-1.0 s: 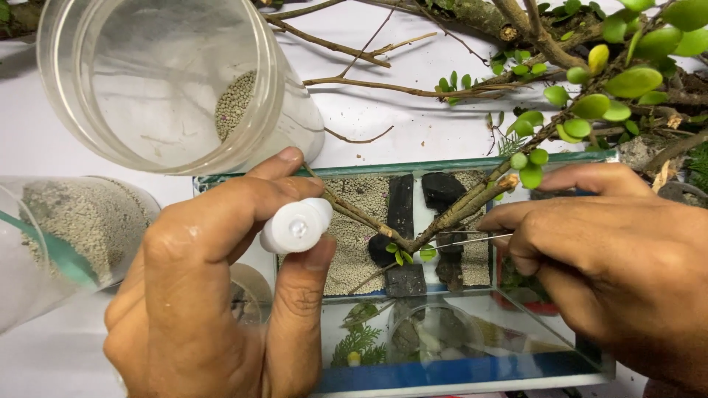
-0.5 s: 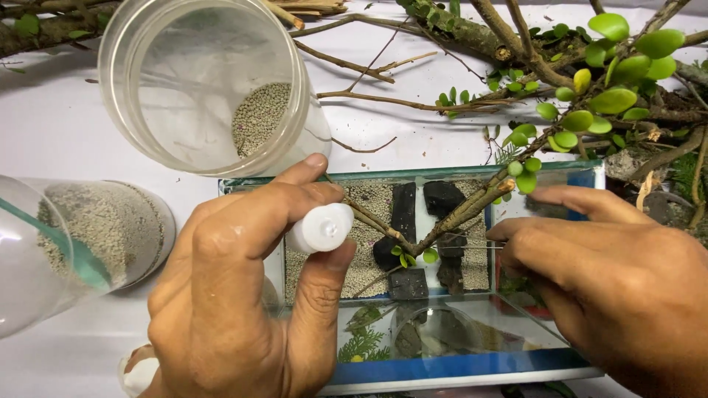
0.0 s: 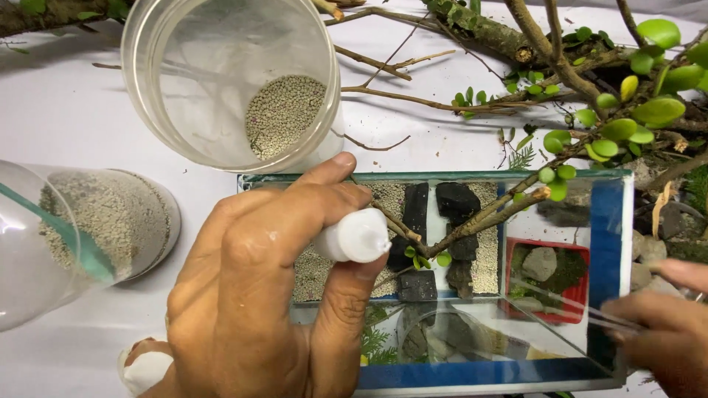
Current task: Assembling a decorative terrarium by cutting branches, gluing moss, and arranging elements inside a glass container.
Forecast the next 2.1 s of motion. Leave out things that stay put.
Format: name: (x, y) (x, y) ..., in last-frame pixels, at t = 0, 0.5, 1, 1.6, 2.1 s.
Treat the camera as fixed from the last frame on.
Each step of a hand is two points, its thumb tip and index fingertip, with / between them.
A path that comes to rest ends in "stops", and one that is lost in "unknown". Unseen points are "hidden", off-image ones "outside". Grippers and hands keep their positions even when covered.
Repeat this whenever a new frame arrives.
small white glue bottle: (354, 237) (345, 242) (352, 241) (354, 239) (337, 241)
thin metal tweezers: (577, 308) (393, 289) (425, 292) (460, 296) hidden
left hand: (367, 233)/(350, 199) (372, 232)/(354, 198) (328, 230)/(319, 194) (319, 234)/(311, 197) (339, 242)/(332, 198)
right hand: (619, 335)/(606, 348) (419, 329)/(410, 292) (436, 288)/(443, 310) (524, 364)/(488, 307) (583, 277)/(541, 236)

